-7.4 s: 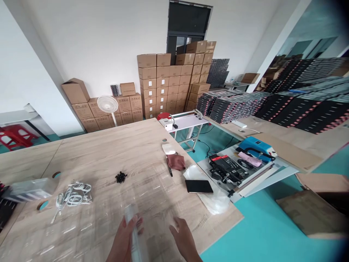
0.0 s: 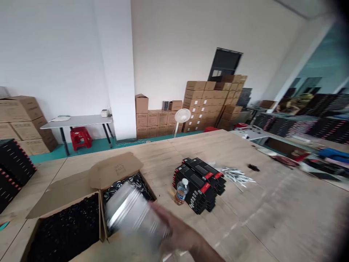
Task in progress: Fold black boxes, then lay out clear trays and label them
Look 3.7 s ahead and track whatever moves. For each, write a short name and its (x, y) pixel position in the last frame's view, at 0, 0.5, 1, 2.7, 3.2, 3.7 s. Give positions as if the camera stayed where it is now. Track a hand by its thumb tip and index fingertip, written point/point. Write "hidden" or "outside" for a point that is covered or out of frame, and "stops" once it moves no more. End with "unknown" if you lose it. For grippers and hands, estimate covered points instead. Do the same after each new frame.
thick stack of clear plastic trays: (134, 218) outside outside hidden hidden outside

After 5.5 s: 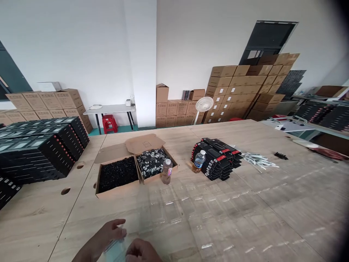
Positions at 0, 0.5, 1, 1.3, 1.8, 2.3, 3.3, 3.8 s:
thick stack of clear plastic trays: (116, 250) (108, 260) outside outside outside outside (128, 261) outside
left hand: (125, 227)/(127, 221) (117, 228)/(119, 227) (132, 238)/(135, 229) (120, 235)/(124, 230) (130, 258)/(131, 253) (133, 225)/(131, 225) (133, 240)/(136, 241) unknown

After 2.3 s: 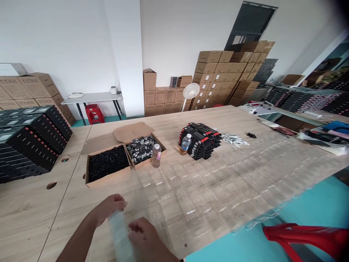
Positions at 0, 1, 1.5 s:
thick stack of clear plastic trays: (121, 236) (124, 234) (142, 235)
left hand: (127, 204)/(125, 205) (128, 217)/(131, 217) unknown
right hand: (134, 233)/(132, 226) (179, 208)/(180, 217) (146, 232)/(145, 232)

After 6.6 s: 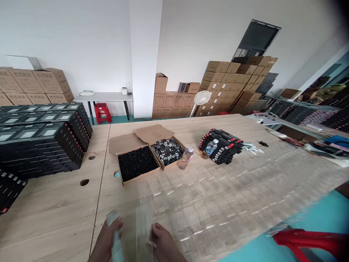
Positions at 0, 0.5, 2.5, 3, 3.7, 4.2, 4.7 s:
thick stack of clear plastic trays: (116, 237) (134, 248) hidden (106, 259) outside (111, 254) hidden
clear plastic tray: hidden hidden (127, 209) (129, 201) stops
right hand: (150, 227)/(153, 234) (137, 243)/(137, 246) (132, 208)/(130, 206) (108, 249)/(115, 255) outside (109, 246)/(116, 251) (150, 234)/(151, 242)

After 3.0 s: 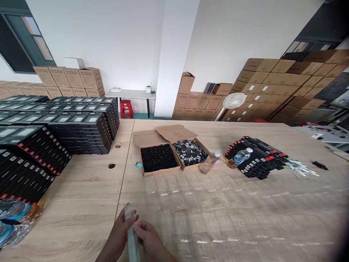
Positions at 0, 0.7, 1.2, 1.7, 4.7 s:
thick stack of clear plastic trays: (131, 233) (126, 238) (136, 229) hidden hidden
left hand: (135, 214)/(131, 205) (128, 212)/(123, 208) (136, 205)/(132, 196) (142, 180)/(128, 177) unknown
right hand: (134, 225)/(138, 232) (142, 259)/(138, 246) (136, 222)/(141, 229) (172, 225)/(171, 233) (192, 152)/(189, 146)

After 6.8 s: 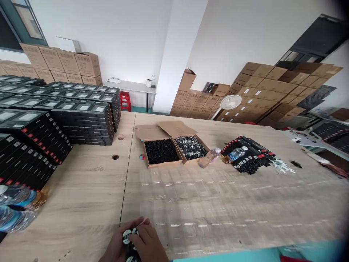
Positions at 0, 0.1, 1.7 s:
handful of black coiled cables with white labels: (131, 242) (129, 249) outside
left hand: (139, 219)/(144, 217) (138, 225)/(143, 223) outside
right hand: (131, 245)/(127, 235) (128, 258)/(125, 238) (143, 218)/(140, 218)

